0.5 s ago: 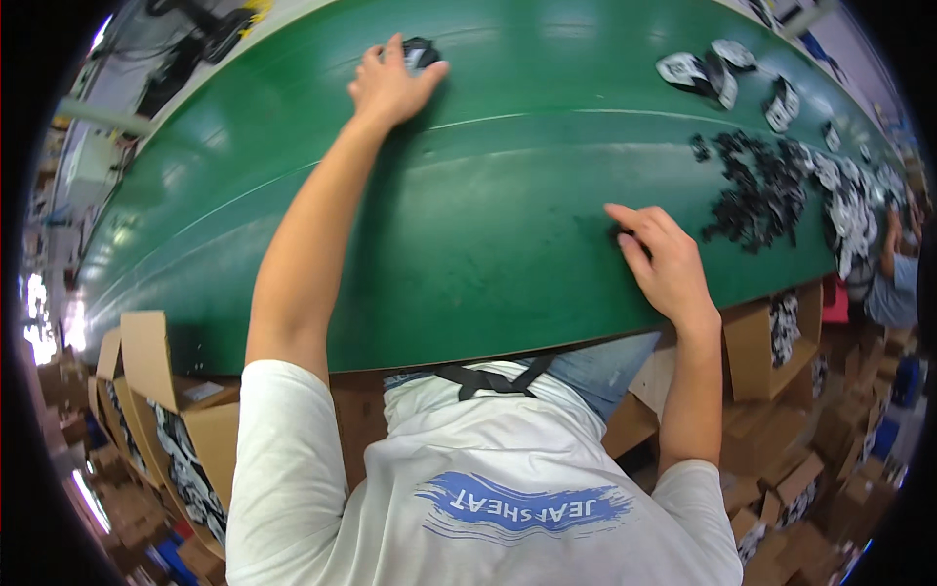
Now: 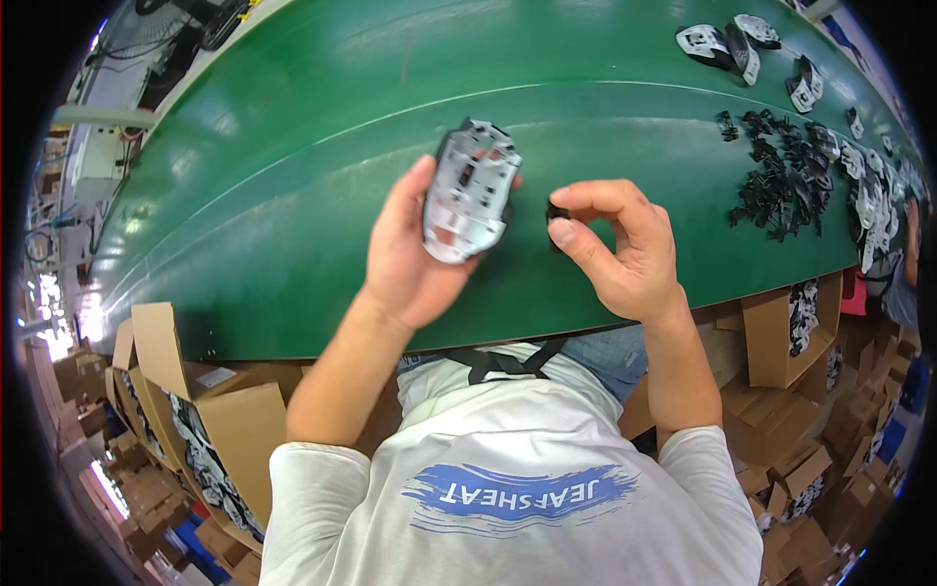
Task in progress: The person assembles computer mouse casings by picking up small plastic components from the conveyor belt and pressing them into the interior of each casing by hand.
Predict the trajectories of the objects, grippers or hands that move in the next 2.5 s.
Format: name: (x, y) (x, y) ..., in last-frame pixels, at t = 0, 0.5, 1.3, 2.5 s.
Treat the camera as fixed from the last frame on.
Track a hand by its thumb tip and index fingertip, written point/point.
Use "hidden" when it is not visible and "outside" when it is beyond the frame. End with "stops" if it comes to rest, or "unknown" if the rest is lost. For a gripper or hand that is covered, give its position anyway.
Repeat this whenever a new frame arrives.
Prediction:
black and grey mouse casing: (470, 190) (509, 225) (528, 244) (522, 227)
small black plastic component: (556, 223) (525, 233) (521, 237) hidden
left hand: (416, 159)/(483, 145) (462, 217)/(512, 169) (489, 228)/(536, 195) (512, 243)/(516, 196)
right hand: (554, 228)/(552, 198) (540, 243)/(546, 234) (540, 242)/(547, 237) (543, 241)/(554, 168)

